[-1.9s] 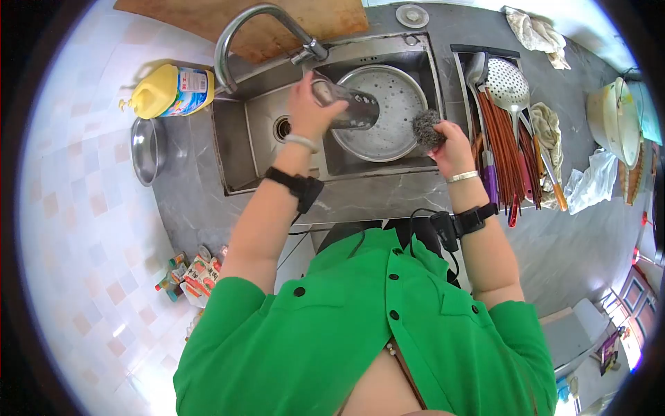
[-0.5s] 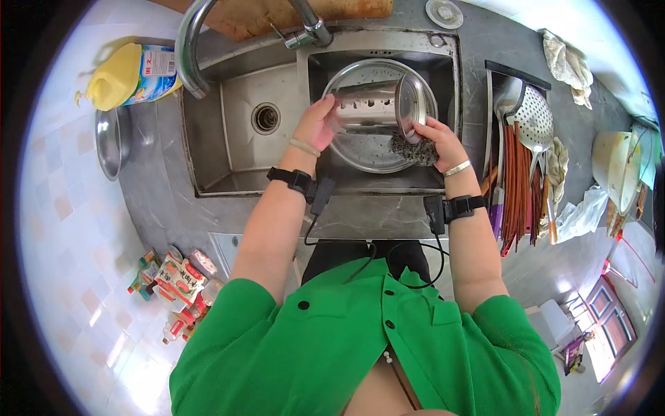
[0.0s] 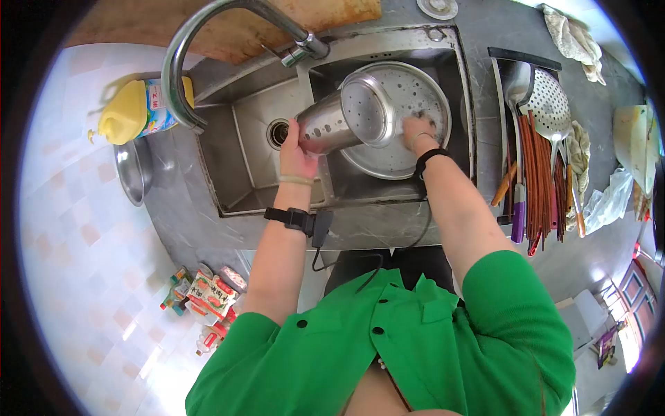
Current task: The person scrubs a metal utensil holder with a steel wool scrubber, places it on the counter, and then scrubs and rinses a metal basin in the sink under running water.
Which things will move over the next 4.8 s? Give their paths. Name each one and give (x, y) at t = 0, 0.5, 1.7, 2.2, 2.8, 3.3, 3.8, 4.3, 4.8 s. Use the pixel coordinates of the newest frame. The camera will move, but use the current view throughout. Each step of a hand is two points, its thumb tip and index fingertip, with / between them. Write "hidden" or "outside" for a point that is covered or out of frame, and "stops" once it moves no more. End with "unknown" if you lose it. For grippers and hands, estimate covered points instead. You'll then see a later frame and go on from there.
perforated metal utensil holder: (343, 118) (350, 125) (350, 125) (340, 122) (335, 119) (354, 135) (352, 143) (384, 129) (393, 140)
steel wool scrubber: (420, 121) (405, 119) (406, 114) (409, 126) (403, 136) (413, 101) (406, 122) (432, 146) (424, 125)
left hand: (291, 121)/(308, 117) (310, 121)/(318, 123) (293, 124)/(307, 117) (279, 124)/(292, 119) (270, 128)/(284, 119) (296, 129)/(310, 126) (290, 132)/(302, 131) (349, 105)/(354, 114) (382, 116)/(373, 125)
right hand: (407, 128)/(407, 122) (396, 121)/(400, 107) (417, 134)/(404, 119) (417, 141)/(407, 130) (400, 114)/(400, 115) (406, 100)/(408, 89) (399, 128)/(400, 114) (421, 145)/(432, 139) (418, 127)/(430, 128)

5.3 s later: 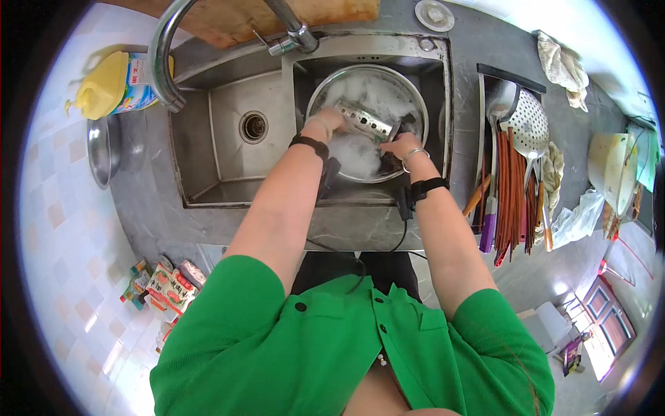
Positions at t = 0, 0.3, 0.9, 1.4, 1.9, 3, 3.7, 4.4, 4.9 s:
perforated metal utensil holder: (367, 123) (372, 124) (368, 134) (366, 138) (367, 120) (378, 114) (406, 116) (357, 151) (306, 176)
steel wool scrubber: (390, 156) (390, 152) (392, 145) (393, 150) (392, 152) (393, 164) (405, 184) (422, 214) (394, 167)
left hand: (350, 114)/(343, 115) (350, 108)/(337, 107) (346, 127)/(339, 130) (343, 128)/(332, 133) (390, 122)/(387, 114) (344, 86)/(356, 89) (355, 102)/(359, 101) (302, 227)/(320, 118) (278, 265)/(189, 163)
right hand: (383, 148)/(395, 147) (389, 144)/(403, 135) (397, 137)/(401, 133) (386, 138)/(399, 139) (389, 128)/(388, 130) (388, 139)/(396, 144) (417, 153)/(424, 152) (430, 183)/(409, 150) (366, 135)/(361, 139)

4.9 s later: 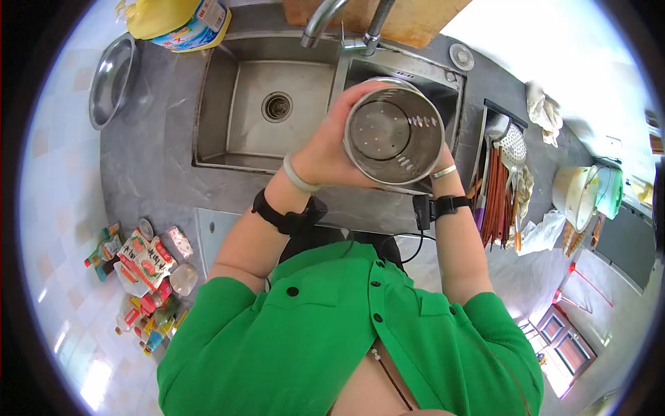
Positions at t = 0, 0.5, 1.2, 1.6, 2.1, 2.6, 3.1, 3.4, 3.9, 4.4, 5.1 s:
perforated metal utensil holder: (394, 136) (305, 117) (370, 136) (438, 150) (533, 231) (534, 237) (528, 215) (493, 189) (490, 179) stops
steel wool scrubber: (419, 159) (397, 141) hidden hidden hidden hidden hidden hidden hidden hidden hidden
metal rack with chopsticks and ladles: (500, 175) (500, 175) (500, 175) (500, 175) (500, 175) (498, 173) (499, 182) (510, 171) stops
left hand: (390, 186)/(380, 82) (309, 149)/(279, 96) (347, 108)/(371, 111) (450, 189)/(456, 126) (540, 271)/(569, 240) (462, 205)/(456, 202) (475, 211)/(474, 206) (484, 212)/(484, 200) (468, 235)/(468, 225) (361, 118)/(360, 108) (369, 84)/(367, 85)
right hand: (418, 126)/(412, 129) (395, 129)/(399, 131) (390, 157)/(408, 138) (463, 222)/(484, 173) (539, 273)/(548, 272) (549, 274)/(556, 280) (544, 255)/(551, 261) (509, 221)/(521, 225) (494, 203)/(506, 208) (436, 188)/(435, 180) (407, 162)/(402, 167)

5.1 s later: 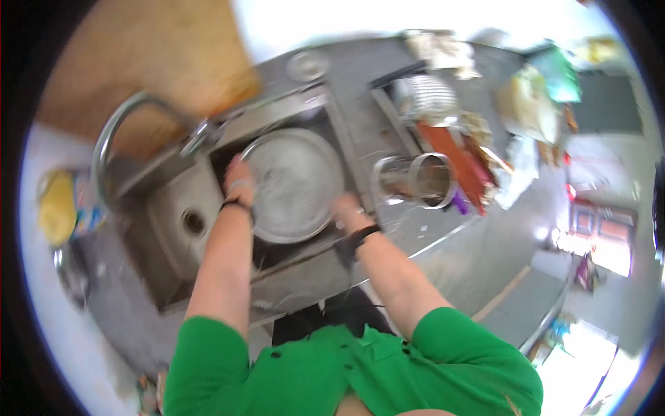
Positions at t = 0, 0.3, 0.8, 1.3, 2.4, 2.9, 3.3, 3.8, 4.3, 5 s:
left hand: (242, 161)/(243, 161) (277, 202)/(269, 187) (299, 208)/(295, 200) (294, 163)/(290, 165) (240, 188)/(236, 187) (241, 187)/(234, 183) stops
right hand: (331, 201)/(331, 207) (329, 208)/(332, 209) (329, 210)/(329, 208) (333, 209)/(333, 203) (282, 194)/(284, 185) (273, 209)/(272, 205) (310, 204)/(312, 198) (308, 227)/(311, 222) (274, 178)/(282, 175) (323, 206)/(331, 190)

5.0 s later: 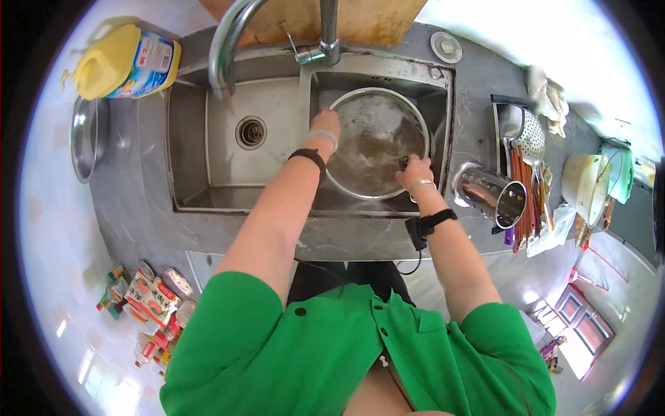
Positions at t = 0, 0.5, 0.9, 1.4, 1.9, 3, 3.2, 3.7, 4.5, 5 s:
steel wool scrubber: (405, 163) (414, 183) (433, 175) (440, 167) (450, 165) (444, 195) (434, 184) (405, 159) (234, 140) (263, 178)
large round metal basin: (374, 144) (375, 148) (390, 153) (418, 148) (438, 144) (337, 150) (329, 142) (296, 154) (260, 153) (249, 156)
curved chrome faucet: (245, 8) (245, 8) (245, 8) (245, 8) (245, 8) outside outside outside stops
left hand: (329, 120)/(321, 109) (332, 122)/(327, 120) (325, 142)/(323, 140) (376, 146)/(377, 145) (395, 166)/(403, 145) (289, 44)/(298, 28) (272, 63)/(278, 45) (231, 170)/(240, 158) (229, 201)/(206, 150) (218, 198)/(194, 155)
right hand: (399, 175)/(410, 164) (410, 178)/(425, 180) (431, 182)/(449, 180) (436, 184)/(465, 182) (452, 182)/(472, 149) (437, 196)/(438, 166) (427, 184)/(422, 160) (392, 158)/(391, 145) (219, 160)/(228, 139) (263, 197)/(264, 179)

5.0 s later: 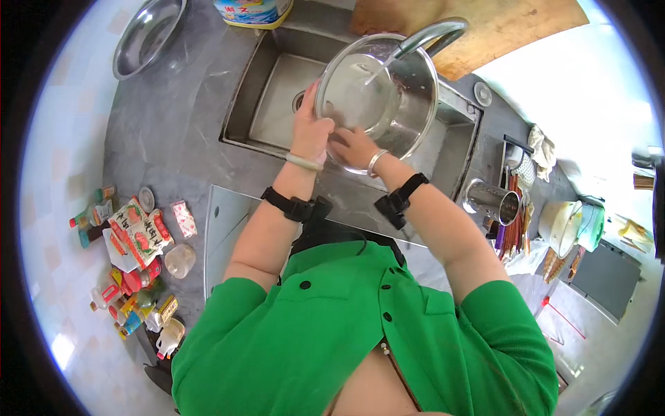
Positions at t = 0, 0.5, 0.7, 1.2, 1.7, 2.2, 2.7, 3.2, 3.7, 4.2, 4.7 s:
steel wool scrubber: (339, 135) (336, 122) (384, 124) (354, 128) (385, 115) (367, 100) (365, 79) (384, 84) (394, 98) (369, 119) (354, 140)
large round metal basin: (376, 103) (381, 100) (375, 98) (374, 91) (399, 95) (394, 107) (391, 107) (386, 123) (381, 116) (350, 117) (362, 96)
left hand: (328, 124)/(323, 83) (331, 123)/(322, 83) (325, 124)/(315, 83) (323, 127)/(313, 97) (378, 121)/(376, 93) (355, 122)/(365, 113) (351, 103)/(360, 96) (349, 85)/(380, 85) (329, 125)/(336, 121) (311, 102)/(313, 73) (313, 81)/(320, 47)
right hand: (339, 148)/(341, 136) (336, 150)/(332, 132) (375, 148)/(385, 131) (443, 129)/(470, 115) (420, 148)/(422, 134) (433, 149)/(450, 127) (429, 144)/(431, 128) (428, 162)/(419, 159) (420, 159)/(417, 162) (381, 141)/(358, 137) (352, 163)/(340, 153)

